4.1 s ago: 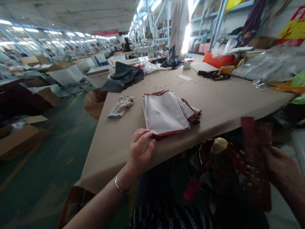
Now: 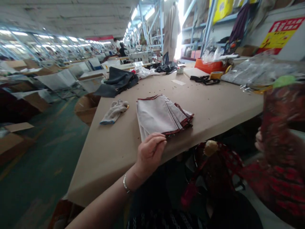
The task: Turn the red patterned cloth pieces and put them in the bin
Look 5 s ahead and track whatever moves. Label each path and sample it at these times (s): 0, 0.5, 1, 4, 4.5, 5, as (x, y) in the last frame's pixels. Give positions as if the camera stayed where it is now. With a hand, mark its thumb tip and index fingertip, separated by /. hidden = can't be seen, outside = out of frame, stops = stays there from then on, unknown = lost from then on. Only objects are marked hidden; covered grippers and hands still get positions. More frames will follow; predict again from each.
red patterned cloth piece: (207, 168) (219, 177) hidden hidden hidden hidden
red patterned cloth piece: (156, 116) (156, 116) (157, 118) (200, 154) (206, 164) (215, 183)
left hand: (166, 142)/(170, 141) (158, 134)/(161, 131) (154, 135)/(159, 134) (187, 158)/(188, 161) (167, 171)/(171, 165) (156, 150)/(159, 146)

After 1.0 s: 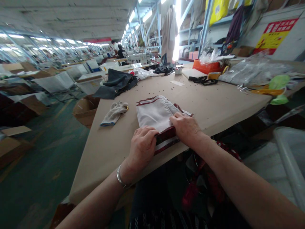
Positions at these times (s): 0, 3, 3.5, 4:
red patterned cloth piece: (157, 119) (200, 153) (206, 163) (216, 181)
left hand: (155, 136)/(159, 135) (188, 158)/(188, 160) (168, 171)/(172, 165) (157, 151)/(160, 147)
right hand: (175, 122)/(171, 122) (212, 156)/(207, 151) unknown

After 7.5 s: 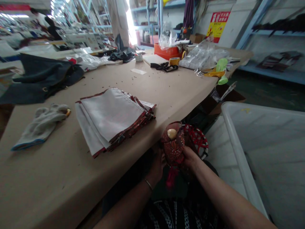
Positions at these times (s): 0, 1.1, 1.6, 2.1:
red patterned cloth piece: (173, 146) (168, 155) (205, 100) (186, 155)
left hand: (162, 150)/(168, 150) (158, 160)/(157, 161) (130, 142)/(133, 136) (114, 141)/(118, 137)
right hand: (174, 144)/(170, 145) (179, 150)/(177, 147) (210, 105)/(203, 100) (191, 138)/(193, 133)

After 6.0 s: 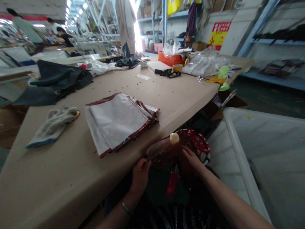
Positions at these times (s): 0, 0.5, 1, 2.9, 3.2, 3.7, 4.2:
red patterned cloth piece: (166, 153) (180, 156) (191, 159) hidden (188, 168) hidden hidden
red patterned cloth piece: (119, 121) (119, 121) (119, 121) (189, 173) (176, 138) (176, 144) (176, 152)
left hand: (153, 159)/(152, 164) (156, 157)/(157, 152) (117, 156)/(117, 147) (173, 154)/(169, 157) (170, 136)/(170, 136) (173, 137)/(173, 141) (168, 149)/(167, 142)

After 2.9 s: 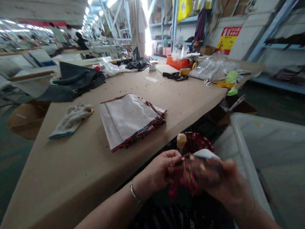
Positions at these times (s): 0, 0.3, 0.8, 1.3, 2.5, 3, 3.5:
red patterned cloth piece: (195, 172) (183, 139) (181, 146) (181, 153) (177, 138) (183, 152) (189, 165)
left hand: (180, 153)/(176, 156) (176, 136)/(176, 137) (179, 139)/(179, 143) (174, 149)/(173, 142) (172, 145)/(171, 142) (125, 140)/(127, 135) (129, 138)/(131, 140)
right hand: (205, 153)/(194, 161) (184, 127)/(182, 130) unknown

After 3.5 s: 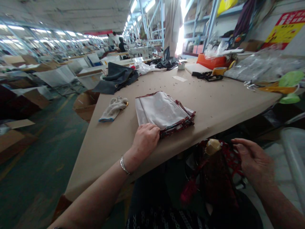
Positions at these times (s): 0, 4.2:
red patterned cloth piece: (162, 111) (218, 174)
left hand: (159, 132)/(160, 134) (145, 141)/(147, 134)
right hand: (238, 146)/(233, 142) (231, 154)/(235, 148)

